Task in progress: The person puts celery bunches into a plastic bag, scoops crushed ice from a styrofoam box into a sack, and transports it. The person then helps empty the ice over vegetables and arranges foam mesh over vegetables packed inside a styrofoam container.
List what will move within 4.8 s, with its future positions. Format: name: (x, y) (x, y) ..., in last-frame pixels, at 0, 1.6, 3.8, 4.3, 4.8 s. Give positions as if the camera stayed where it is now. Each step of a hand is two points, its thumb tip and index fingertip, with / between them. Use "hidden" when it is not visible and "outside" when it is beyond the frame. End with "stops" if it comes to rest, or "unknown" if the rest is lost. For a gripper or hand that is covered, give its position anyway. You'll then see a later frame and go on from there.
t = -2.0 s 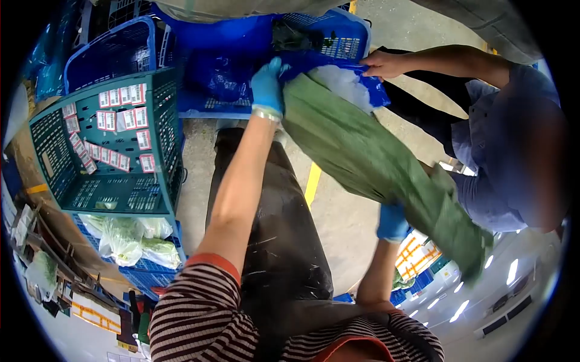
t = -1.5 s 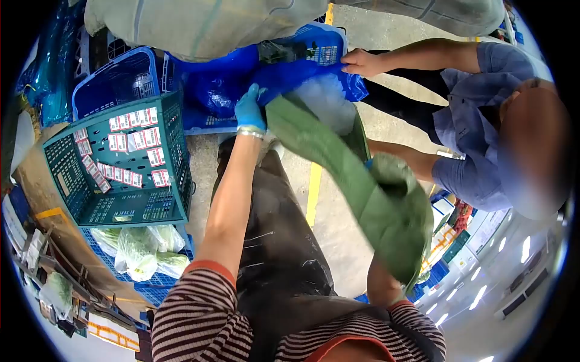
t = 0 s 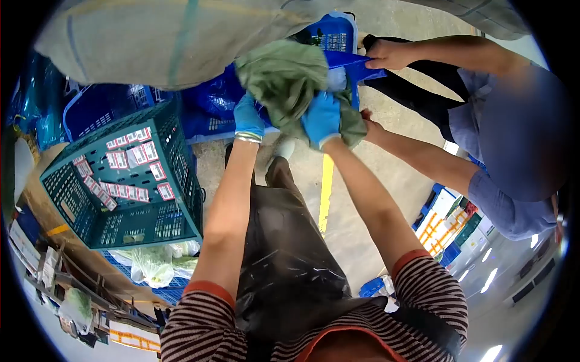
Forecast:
green woven sack: (292, 86) (336, 86) hidden hidden hidden
blue plastic bag: (344, 68) (300, 119) hidden hidden hidden
left hand: (250, 86)/(260, 82) (252, 180)/(252, 188) (476, 188)/(475, 186) (457, 240)/(456, 239) (454, 240)/(452, 239)
right hand: (303, 110)/(309, 89) (350, 275)/(348, 274) (446, 233)/(443, 233) (429, 253)/(427, 253) (447, 252)/(445, 251)

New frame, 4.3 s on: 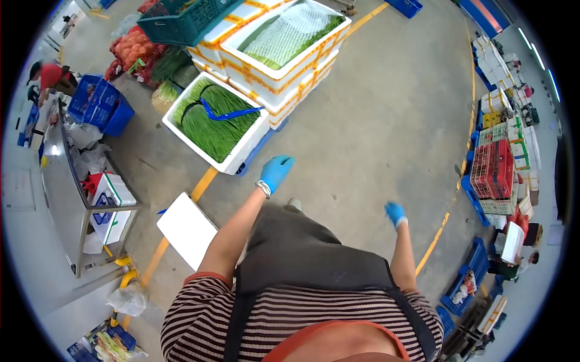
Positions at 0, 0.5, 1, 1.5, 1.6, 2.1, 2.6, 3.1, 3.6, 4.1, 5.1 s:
long white foam mesh sheet: (285, 33) (285, 33) (285, 33) (291, 28) (292, 25) (295, 34) (302, 29) (291, 15) stops
left hand: (289, 161)/(289, 160) (268, 52)/(270, 57) (272, 55)/(272, 61) (283, 39)/(278, 43) (285, 33)/(279, 35) (290, 47)/(289, 47) (296, 49)/(291, 52) (303, 36)/(302, 40) (304, 54)/(305, 61) (308, 43)/(312, 50) (289, 26)/(295, 25)
right hand: (385, 206)/(387, 202) (333, 75)/(331, 75) (319, 13)/(321, 17) (303, 20)/(304, 19) (312, 25)/(311, 24) (312, 42)/(311, 41) (309, 30)/(293, 26) (294, 5)/(284, 4) (318, 34)/(321, 37) (309, 40)/(315, 44) (299, 8)/(291, 4)

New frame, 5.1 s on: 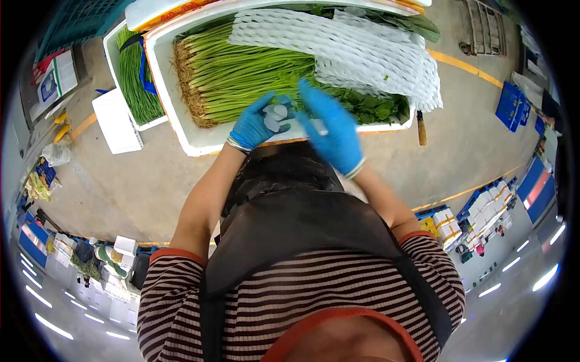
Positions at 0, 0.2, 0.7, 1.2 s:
long white foam mesh sheet: (344, 47) (344, 47) (265, 91) (249, 98)
short white foam mesh sheet: (340, 74) (340, 74) (340, 74) (363, 50)
left hand: (269, 93)/(284, 97) (262, 83)/(279, 89) (246, 102)/(261, 95) (230, 131)/(241, 117)
right hand: (301, 117)/(307, 80) (364, 63)/(370, 32) (275, 135)/(267, 101) (392, 45)/(397, 36)

